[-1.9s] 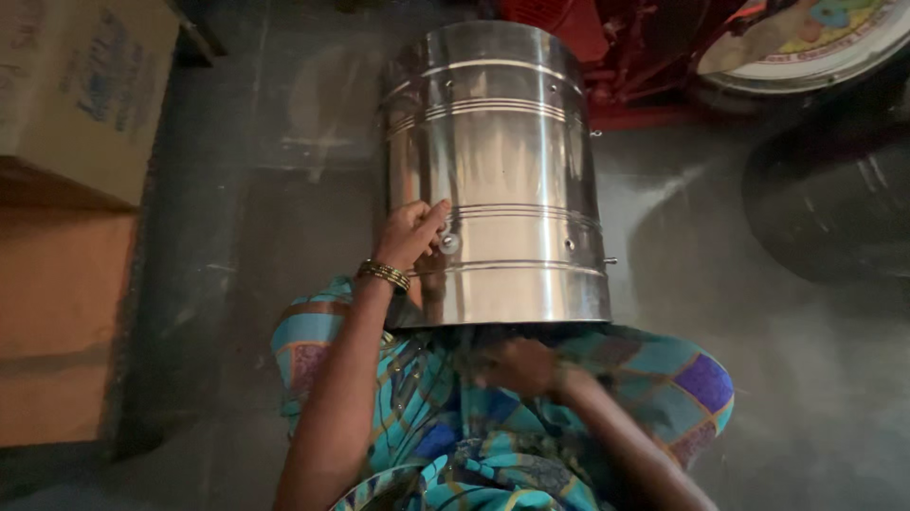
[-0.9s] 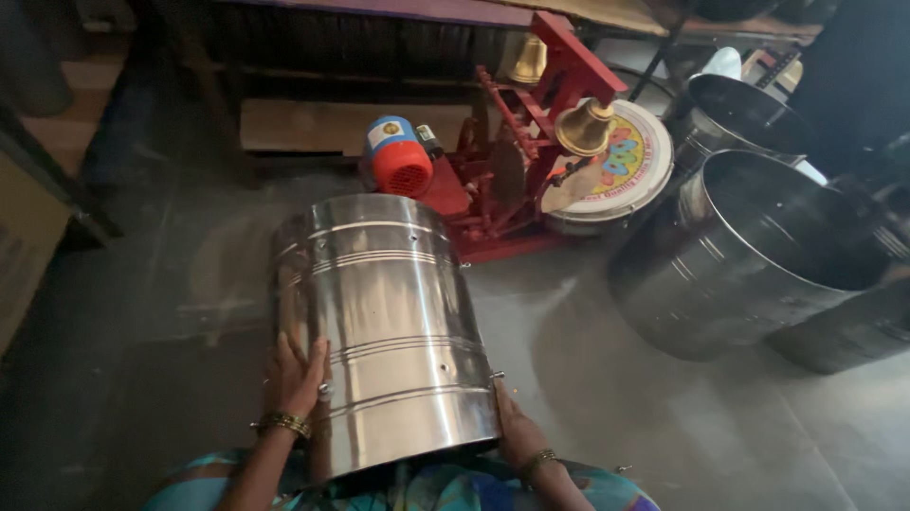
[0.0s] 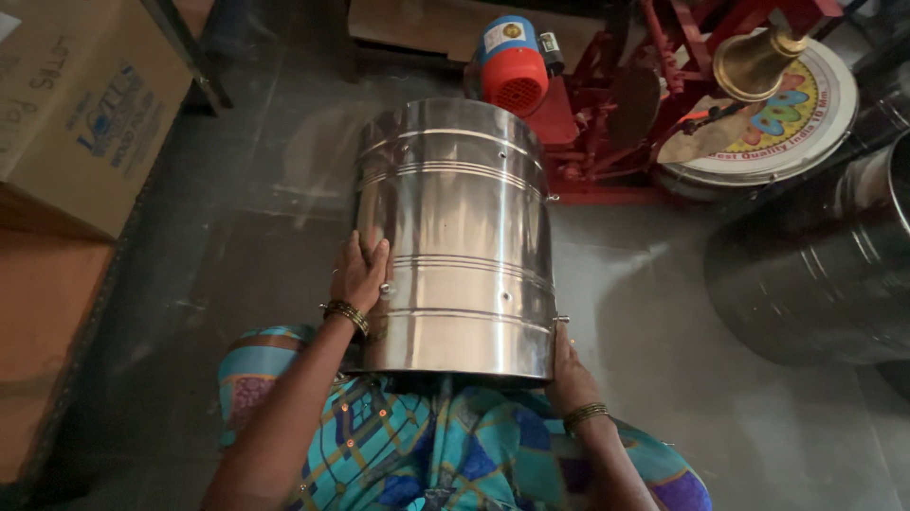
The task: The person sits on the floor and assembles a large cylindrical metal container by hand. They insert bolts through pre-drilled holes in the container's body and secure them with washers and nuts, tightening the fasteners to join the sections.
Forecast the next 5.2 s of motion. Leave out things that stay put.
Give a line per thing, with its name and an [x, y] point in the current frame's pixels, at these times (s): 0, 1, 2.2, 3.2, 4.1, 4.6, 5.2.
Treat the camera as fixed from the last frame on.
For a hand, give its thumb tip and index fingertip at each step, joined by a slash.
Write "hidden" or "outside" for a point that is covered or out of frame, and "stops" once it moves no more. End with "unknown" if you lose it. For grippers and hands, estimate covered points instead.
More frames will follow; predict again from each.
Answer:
shiny steel cylinder: [452, 241] [472, 242] [473, 235] [527, 235] [516, 233] [523, 232] [524, 233]
left hand: [385, 245]/[352, 231] [373, 248]/[366, 254] [484, 326]/[466, 267] [471, 359]/[473, 287] [459, 355]/[469, 292] [469, 354]/[480, 294] [474, 351]/[482, 291]
right hand: [553, 365]/[565, 322] [569, 364]/[574, 311] [538, 349]/[542, 304] [641, 463]/[640, 458] [548, 438]/[554, 432] [556, 431]/[562, 432] [562, 423]/[568, 417]

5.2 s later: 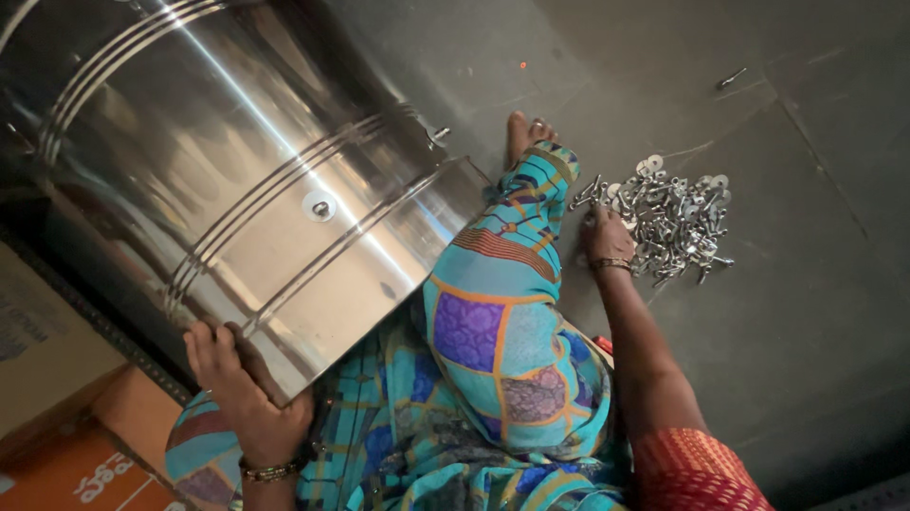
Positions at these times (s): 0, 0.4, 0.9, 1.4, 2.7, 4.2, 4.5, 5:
shiny steel cylinder: [239, 182] [243, 182] [248, 169] [256, 172] [222, 209] [173, 280] stops
steel bolt: hidden hidden hidden hidden hidden [259, 266] [254, 274] [260, 286]
flat metal washer: hidden hidden [585, 256] [592, 258] hidden [233, 296] [243, 306] [267, 324]
left hand: [300, 363]/[223, 327] [297, 359]/[224, 323] [302, 355]/[229, 317] [308, 357]/[236, 316] [319, 376]/[250, 319] [227, 308]/[239, 295] [238, 314]/[244, 307] [264, 329]/[263, 331]
right hand: [588, 226]/[593, 214] [598, 227]/[605, 222] [599, 261]/[613, 265] [584, 253]/[592, 253] [620, 174]/[634, 182] [254, 233]/[253, 242] [249, 240]/[250, 246] [261, 272]/[259, 270]

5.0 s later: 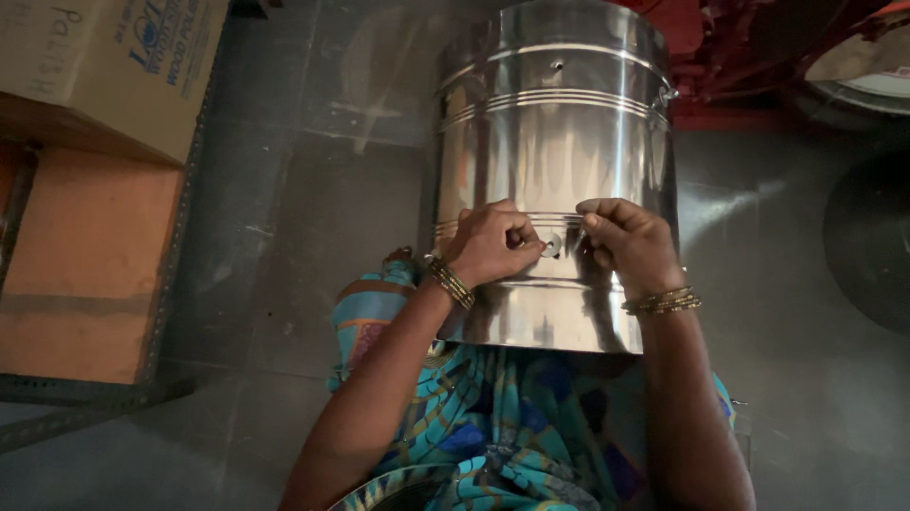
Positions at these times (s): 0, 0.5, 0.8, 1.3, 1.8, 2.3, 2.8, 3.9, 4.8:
shiny steel cylinder: [555, 175] [555, 175] [555, 175] [555, 175] [555, 175] [555, 175] [544, 183] [541, 179] [538, 188]
steel bolt: [584, 223] [562, 240] [556, 241] [559, 238] [557, 244] [550, 254] [557, 257] [533, 248] [525, 254]
right hand: [589, 216]/[582, 213] [574, 224]/[575, 222] [565, 225]/[572, 221] [567, 224]/[577, 219] [565, 229]/[571, 227] [554, 251]/[564, 247] [677, 269]/[653, 256] [535, 277]/[524, 270] [549, 288]/[535, 277]

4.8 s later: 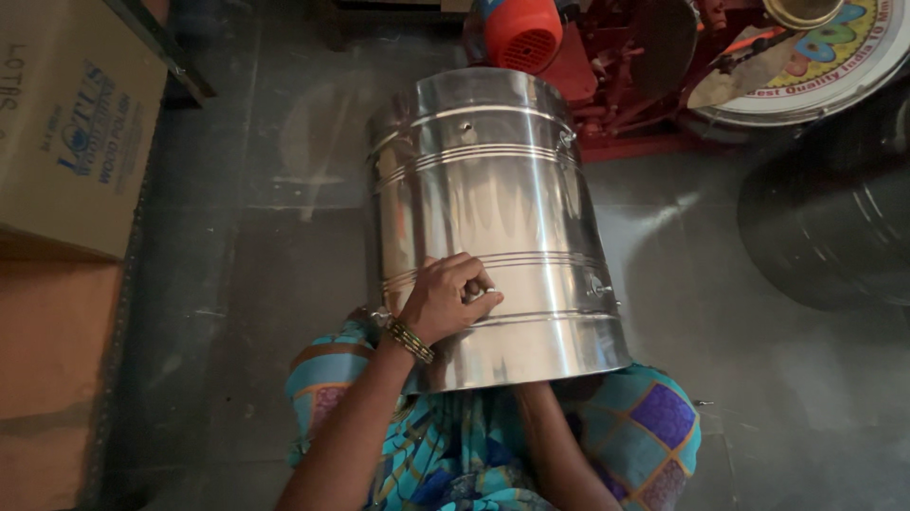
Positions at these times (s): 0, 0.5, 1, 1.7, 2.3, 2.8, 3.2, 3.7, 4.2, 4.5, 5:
right hand: [514, 322]/[500, 313] [516, 320]/[501, 310] [516, 321]/[500, 311] [514, 324]/[498, 312] [488, 320]/[479, 315] [507, 316]/[490, 308] [509, 319]/[492, 309] [509, 318]/[492, 308] [513, 319]/[495, 306] stops

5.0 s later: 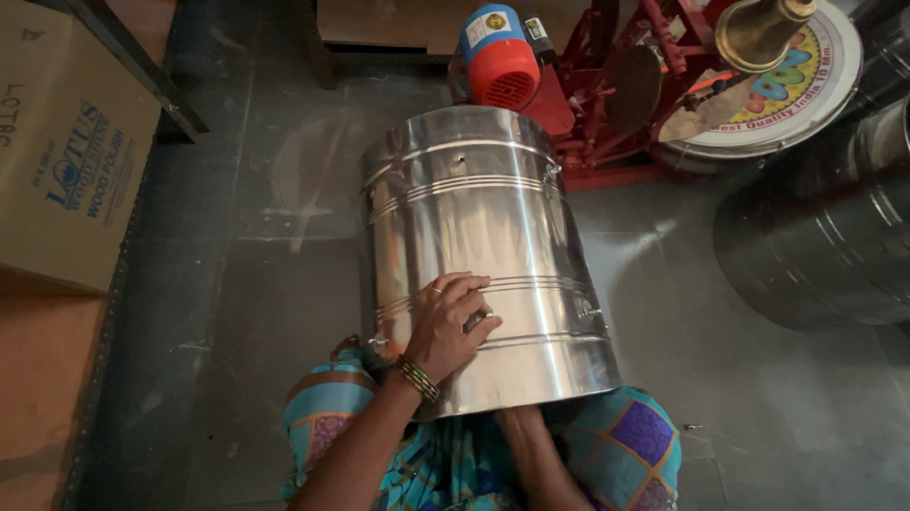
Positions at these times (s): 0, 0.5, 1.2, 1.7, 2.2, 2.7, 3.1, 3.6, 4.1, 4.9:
right hand: [513, 348]/[493, 334] [513, 348]/[494, 333] [512, 350]/[491, 334] [510, 350]/[490, 334] [488, 359]/[474, 341] unknown

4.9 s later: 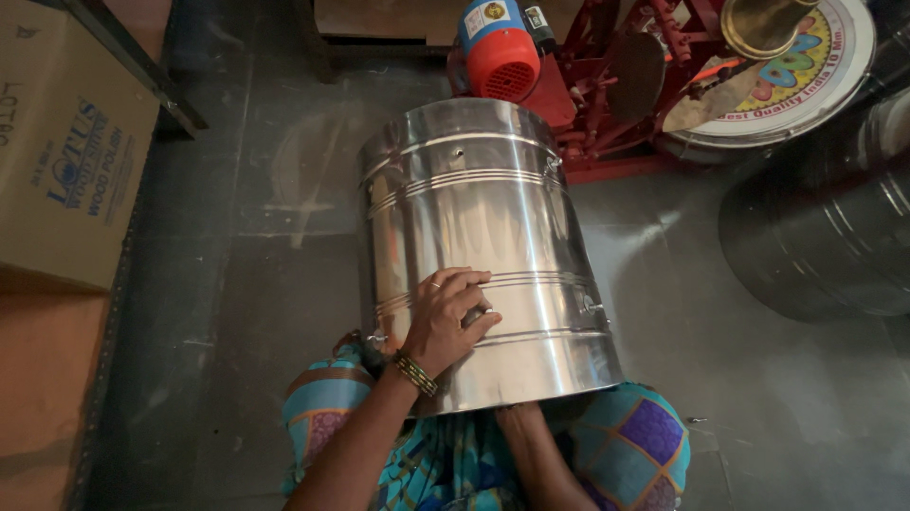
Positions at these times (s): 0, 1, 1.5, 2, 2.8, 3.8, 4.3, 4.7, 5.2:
shiny steel cylinder: [483, 255] [483, 257] [483, 258] [483, 256] [483, 248] [459, 253] [462, 258] [466, 260] [491, 249]
steel bolt: [488, 311] [487, 312] [487, 314] [485, 311] [487, 306] [456, 302] [463, 293] [469, 286] [476, 276]
left hand: [496, 319]/[481, 313] [495, 321]/[483, 312] [493, 322]/[485, 312] [492, 318]/[481, 309] [497, 314]/[485, 306] [474, 302]/[459, 293] [468, 301]/[464, 274] [467, 299]/[462, 270] [452, 292]/[439, 262]

